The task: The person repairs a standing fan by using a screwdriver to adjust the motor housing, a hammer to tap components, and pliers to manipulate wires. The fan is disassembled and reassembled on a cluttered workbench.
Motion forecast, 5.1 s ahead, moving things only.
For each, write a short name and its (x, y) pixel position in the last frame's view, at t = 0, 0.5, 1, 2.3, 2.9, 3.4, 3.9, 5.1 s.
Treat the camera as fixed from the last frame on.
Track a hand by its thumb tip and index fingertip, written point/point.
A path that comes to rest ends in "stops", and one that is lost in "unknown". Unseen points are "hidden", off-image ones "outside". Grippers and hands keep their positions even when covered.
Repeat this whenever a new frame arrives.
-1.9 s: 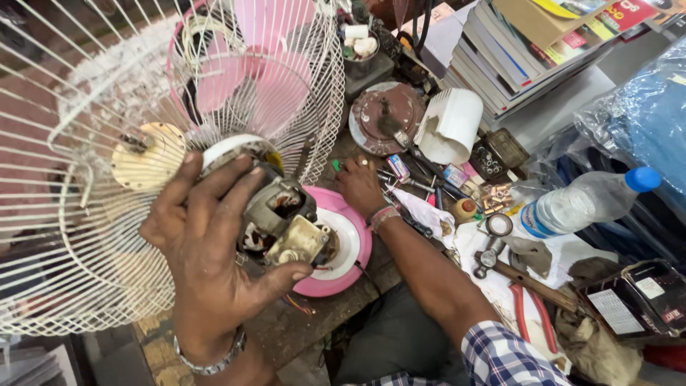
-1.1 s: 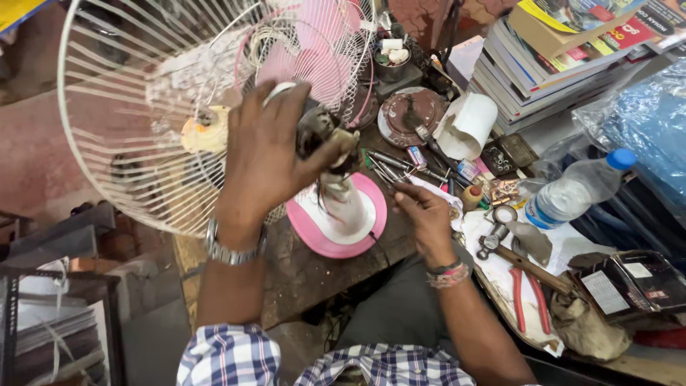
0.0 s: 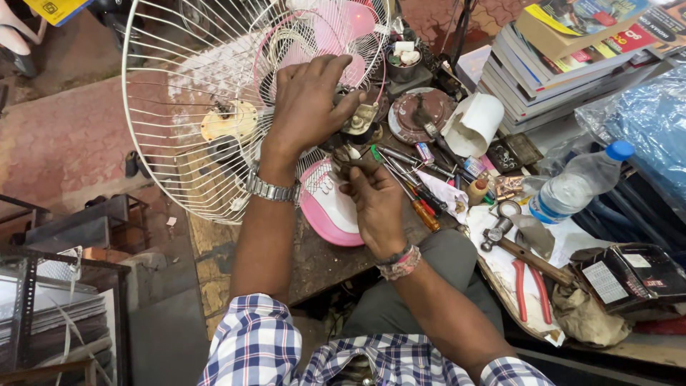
pink and white table fan with exposed motor: (316, 118) (316, 120) (317, 118) (326, 102) (322, 102) (310, 106) (309, 113) (318, 115)
large black-handled screwdriver: (413, 184) (413, 184) (413, 184) (423, 185) (420, 183) (473, 210) (418, 204) (407, 194)
left hand: (360, 97)/(346, 56) (358, 93)/(344, 55) (360, 89)/(345, 44) (343, 87)/(321, 50) (328, 185)/(306, 160) (349, 171)/(294, 117) (344, 165)/(295, 111) (337, 157)/(302, 116)
right hand: (356, 170)/(352, 163) (350, 163)/(349, 154) (350, 157)/(353, 151) (430, 201)/(434, 192) (430, 206)/(434, 193) (489, 231)/(492, 210) (440, 232)/(450, 213) (440, 232)/(431, 211)

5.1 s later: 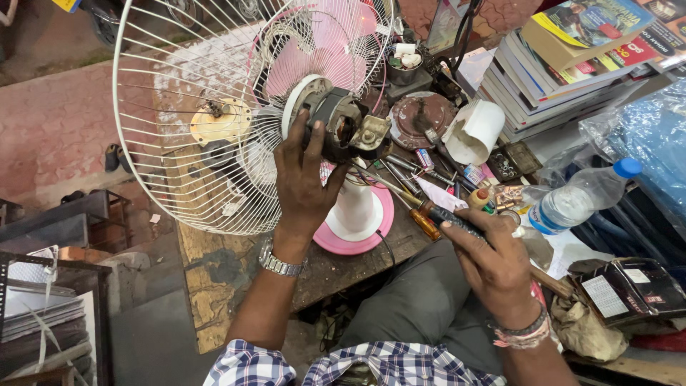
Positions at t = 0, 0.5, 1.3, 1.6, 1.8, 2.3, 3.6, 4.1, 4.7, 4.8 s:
large black-handled screwdriver: (424, 206) (429, 197) (426, 194) (428, 192) (425, 194) (429, 188) (428, 190) (428, 193) stops
left hand: (349, 164)/(318, 121) (346, 167)/(318, 124) (344, 166)/(318, 123) (341, 167)/(318, 124) (340, 166)/(316, 123) (344, 167)/(317, 124) (342, 165)/(317, 124) (342, 167)/(318, 125) (336, 167)/(314, 125) (335, 168)/(315, 124)
right hand: (454, 244)/(448, 224) (460, 225)/(488, 188) (461, 210)/(496, 181) (469, 200)/(495, 173) (453, 215)/(492, 174) (468, 200)/(497, 175) (454, 212)/(497, 171) (459, 213)/(496, 185) (456, 212)/(495, 173) (455, 216)/(489, 177)

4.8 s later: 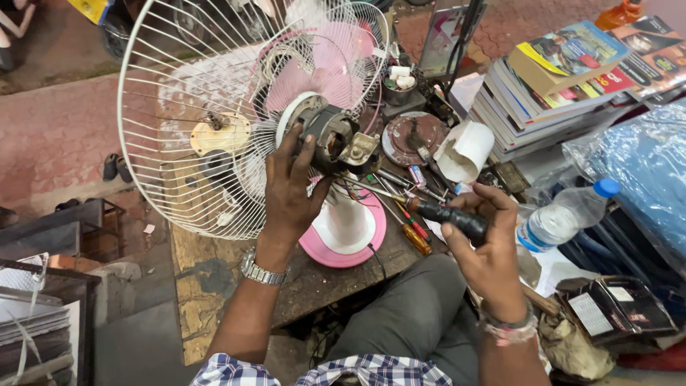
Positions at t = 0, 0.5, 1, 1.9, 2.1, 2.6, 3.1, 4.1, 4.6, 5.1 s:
right hand: (442, 227)/(474, 190) (453, 216)/(475, 189) (438, 230)/(473, 192) (450, 212)/(478, 187) (441, 224)/(472, 191) (449, 208)/(478, 181) (451, 215)/(477, 185) (448, 210)/(471, 179) (445, 214)/(469, 182) (441, 222)/(471, 186)

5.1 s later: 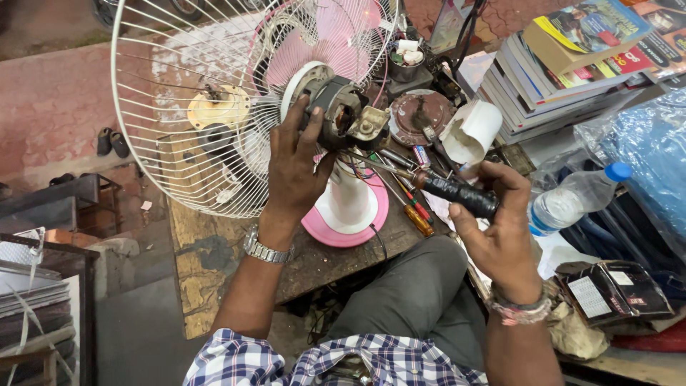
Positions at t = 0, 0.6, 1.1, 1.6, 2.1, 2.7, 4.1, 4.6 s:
large black-handled screwdriver: (420, 179) (421, 175) (421, 179) (419, 183) (414, 187) (409, 194) (446, 138) (438, 132)
left hand: (336, 152)/(319, 109) (334, 150)/(316, 107) (335, 152)/(318, 108) (336, 151)/(317, 108) (330, 149)/(316, 106) (329, 150)/(314, 109) (393, 128)/(358, 74) (394, 130)/(360, 91)
right hand: (451, 207)/(486, 169) (463, 188)/(490, 156) (458, 209)/(482, 171) (445, 213)/(443, 199) (437, 214)/(435, 183) (421, 218)/(425, 186) (470, 168)/(468, 145) (473, 162)/(454, 143)

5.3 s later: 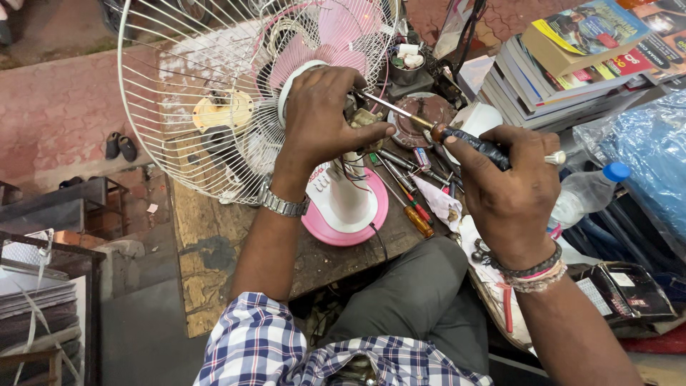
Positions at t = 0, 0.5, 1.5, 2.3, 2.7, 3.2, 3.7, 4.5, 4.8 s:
large black-handled screwdriver: (437, 131) (439, 133) (448, 120) (452, 121) (448, 120) (447, 119) (445, 121) (449, 120) (447, 115)
right hand: (471, 159)/(454, 142) (475, 162)/(453, 146) (487, 131)/(517, 105) (499, 138)/(507, 136) (490, 138)/(501, 136) (485, 142)/(497, 140) (483, 143)/(497, 140) (489, 147)/(523, 114) (486, 132)/(499, 130)

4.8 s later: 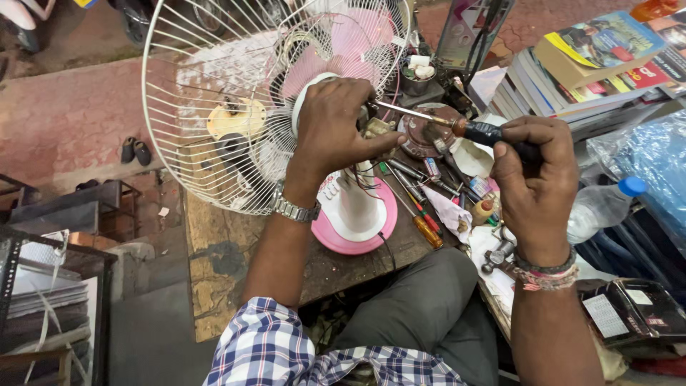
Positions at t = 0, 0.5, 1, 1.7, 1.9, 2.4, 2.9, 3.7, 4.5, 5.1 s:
right hand: (497, 144)/(510, 142) (501, 143)/(515, 137) (513, 130)/(521, 129) (508, 121)/(522, 113) (502, 145)/(515, 129) (504, 144)/(510, 140) (499, 145)/(507, 142) (498, 142)/(529, 117) (505, 128)/(533, 95) (487, 151)/(526, 104)

